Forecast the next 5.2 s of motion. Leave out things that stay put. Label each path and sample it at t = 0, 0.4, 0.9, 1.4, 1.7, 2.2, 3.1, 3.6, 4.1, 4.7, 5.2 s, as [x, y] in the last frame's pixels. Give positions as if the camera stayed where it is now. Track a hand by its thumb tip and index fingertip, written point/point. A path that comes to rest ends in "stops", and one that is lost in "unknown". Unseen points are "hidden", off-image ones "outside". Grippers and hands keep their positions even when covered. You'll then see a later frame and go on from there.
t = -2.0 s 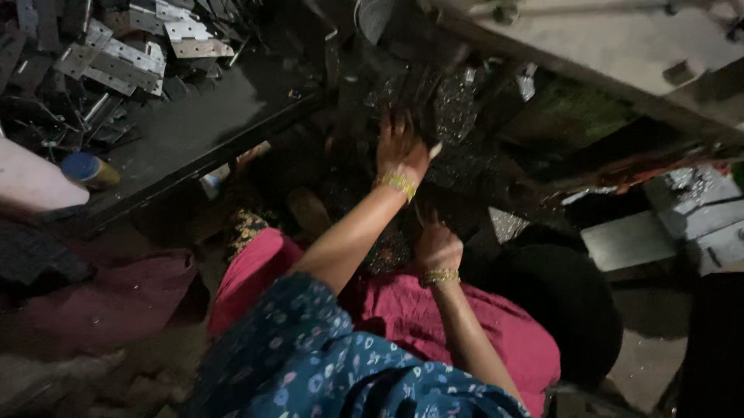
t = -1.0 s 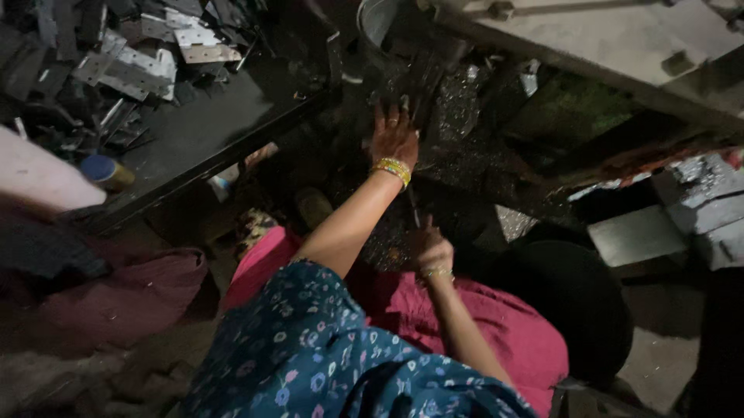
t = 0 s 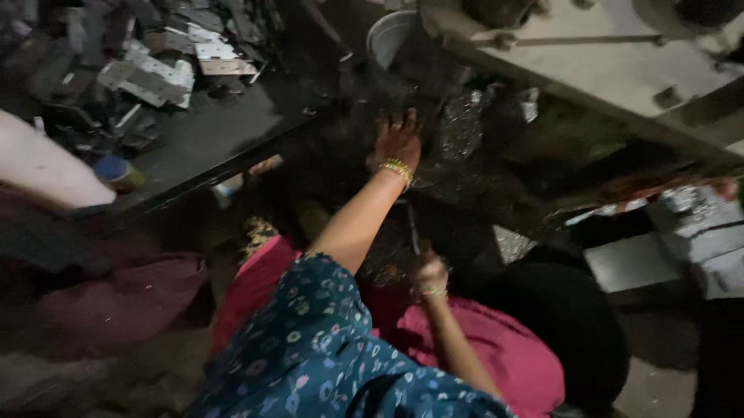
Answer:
bent metal lever handle: [414, 230] [412, 232] [410, 235] [419, 215] [407, 211] [407, 218] [411, 222] [421, 223] [419, 221] [419, 227] [426, 225]
dark steel hinge: [401, 110] [404, 103] [408, 98] [395, 130] [396, 130] [391, 135] [395, 123] [405, 111] [401, 109] [397, 118] [404, 115]
left hand: [399, 158]/[418, 117] [419, 129]/[419, 117] [422, 126]/[420, 117] [413, 170]/[397, 138] [399, 139]/[396, 114] [405, 155]/[399, 131] [408, 149]/[408, 131] [417, 134]/[422, 116] [410, 140]/[410, 130] [417, 136]/[415, 131] [418, 137]/[426, 113]
right hand: [415, 253]/[423, 238] [406, 256]/[421, 251] [409, 262]/[424, 244] [419, 234]/[425, 224] [411, 238]/[418, 225] [405, 236]/[415, 225] [414, 240]/[418, 242] [423, 240]/[432, 236] stops

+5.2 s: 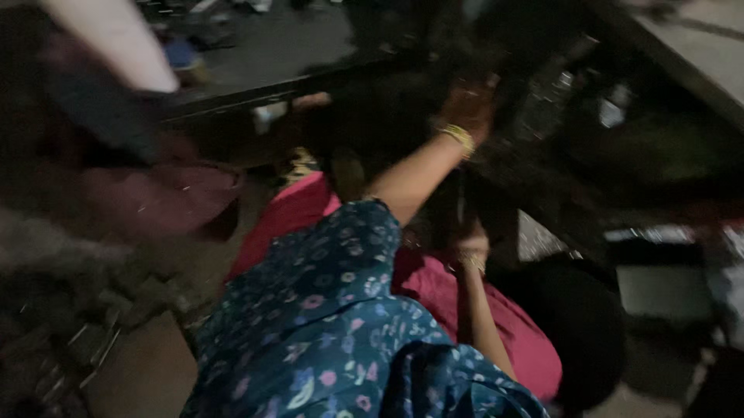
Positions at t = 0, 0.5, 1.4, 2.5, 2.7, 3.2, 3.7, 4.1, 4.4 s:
bent metal lever handle: [462, 203] [458, 205] [452, 212] [493, 185] [515, 164] [510, 183] [508, 176] [505, 175] [509, 181]
left hand: [487, 109]/[503, 85] [470, 122]/[488, 98] [496, 98]/[505, 76] [407, 85]/[413, 72] [359, 9]/outside outside [358, 10]/outside outside outside
right hand: [453, 219]/[461, 218] [449, 214]/[457, 221] [448, 229]/[459, 221] [496, 186]/[511, 184] [522, 155]/[527, 166] [525, 174]/[533, 178] [519, 171]/[529, 172] [520, 165]/[526, 175] [524, 175]/[532, 185]

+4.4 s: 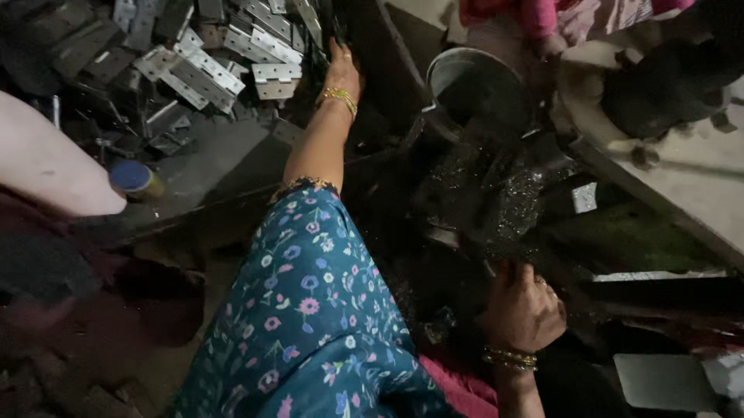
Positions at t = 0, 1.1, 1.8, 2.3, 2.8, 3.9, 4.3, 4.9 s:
bent metal lever handle: [494, 271] [467, 260] [458, 267] [420, 275] [422, 276] [423, 273] [433, 265] [433, 274]
dark steel hinge: hidden [269, 86] [441, 177] [439, 164] [445, 158] [451, 146] [430, 193] [427, 178]
left hand: [351, 77]/[349, 54] [263, 97]/[269, 97] [441, 213]/[443, 185] [439, 199]/[444, 180] [449, 189]/[455, 169] [455, 175]/[469, 156] [425, 219]/[431, 197] [429, 218]/[431, 193]
right hand: [509, 265]/[517, 275] [469, 258]/[478, 268] [458, 280]/[458, 277] [404, 300]/[429, 285] [406, 301]/[430, 288] [415, 302]/[429, 290] [438, 284]/[441, 276] [422, 298]/[438, 274]

